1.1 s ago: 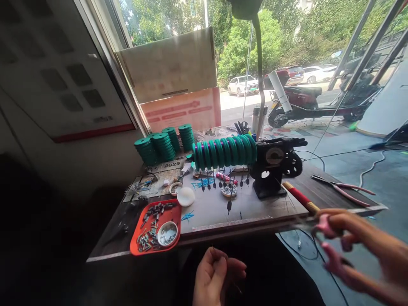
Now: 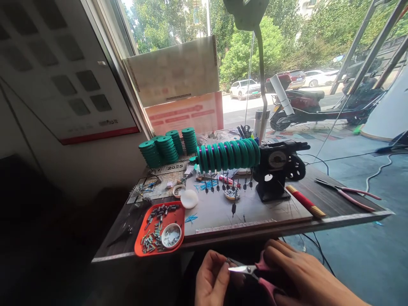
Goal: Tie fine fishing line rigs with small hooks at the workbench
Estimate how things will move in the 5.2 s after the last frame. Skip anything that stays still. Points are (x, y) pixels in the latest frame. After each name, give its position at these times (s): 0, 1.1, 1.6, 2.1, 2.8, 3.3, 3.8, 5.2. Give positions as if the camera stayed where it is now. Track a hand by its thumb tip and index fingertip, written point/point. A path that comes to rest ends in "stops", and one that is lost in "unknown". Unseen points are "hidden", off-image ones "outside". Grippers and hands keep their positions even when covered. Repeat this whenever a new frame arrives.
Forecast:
pink-handled scissors: (256, 273) (257, 269) (296, 227) (324, 196) stops
fine fishing line with small hook: (229, 263) (225, 260) (223, 257) (228, 253) (220, 230) (238, 201) hidden (220, 279)
left hand: (231, 263)/(228, 267) (229, 263)/(230, 269) (230, 261)/(230, 265) (234, 258)/(232, 257) (217, 238)/(224, 232) (243, 218)/(238, 206) (193, 245)/(198, 243) (219, 276)/(216, 280)
right hand: (278, 290)/(272, 281) (285, 280)/(282, 281) unknown

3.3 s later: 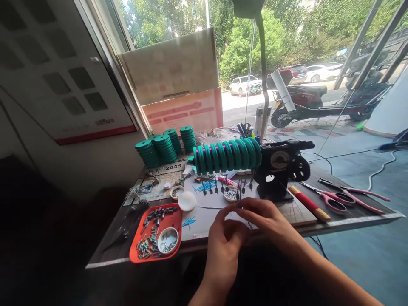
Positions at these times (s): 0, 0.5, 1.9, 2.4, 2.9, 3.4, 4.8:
fine fishing line with small hook: (237, 206) hidden (218, 291) (218, 293) (216, 295) (214, 291) (219, 295)
left hand: (243, 225)/(237, 211) (189, 253)/(195, 250) (217, 288)/(213, 291) (218, 293)/(216, 296) (216, 297)/outside (210, 291)/(209, 302) (219, 298)/outside
right hand: (236, 206)/(235, 212) (230, 290)/(237, 305) (231, 284)/(228, 303) (227, 285)/outside (226, 284)/outside (226, 285)/(227, 304) (225, 287)/(226, 303)

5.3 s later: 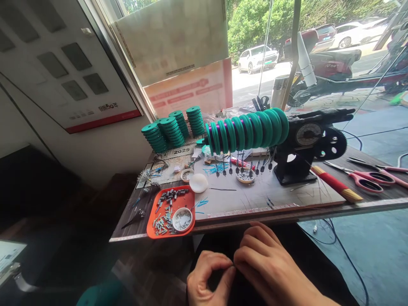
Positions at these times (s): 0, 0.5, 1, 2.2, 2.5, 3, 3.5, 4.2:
left hand: (234, 267)/(232, 269) (235, 267)/(234, 272) (235, 267)/(234, 273) (227, 265)/(233, 275) stops

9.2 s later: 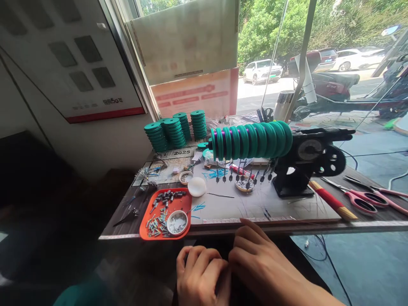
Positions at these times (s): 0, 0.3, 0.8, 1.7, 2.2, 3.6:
fine fishing line with small hook: hidden hidden (220, 265) (215, 261) (212, 258) (209, 258)
small blue sleeve: hidden hidden (226, 263) (219, 260) (217, 257) (223, 262)
left hand: (222, 262)/(229, 269) (225, 260)/(230, 271) (215, 261)/(218, 270) (210, 258)/(214, 267) (208, 254)/(212, 266) (211, 254)/(197, 248)
right hand: (233, 257)/(240, 272) (233, 257)/(240, 273) (230, 259)/(230, 264) (223, 255)/(227, 265) (222, 251)/(226, 265) (233, 259)/(230, 271)

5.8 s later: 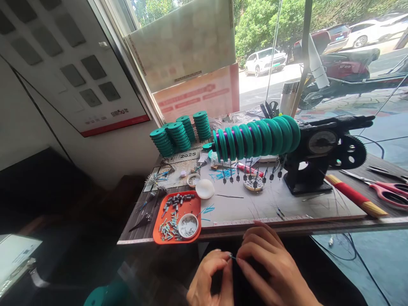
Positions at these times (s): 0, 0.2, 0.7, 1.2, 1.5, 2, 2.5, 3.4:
fine fishing line with small hook: hidden (224, 250) (226, 251) (225, 251) (225, 252) (234, 256) hidden hidden
right hand: (244, 257)/(242, 268) (250, 253)/(249, 265) (249, 256)/(247, 267) (251, 257)/(248, 268) (251, 257)/(247, 267) (243, 251)/(241, 263) (237, 220)/(235, 228) (245, 216)/(251, 227)

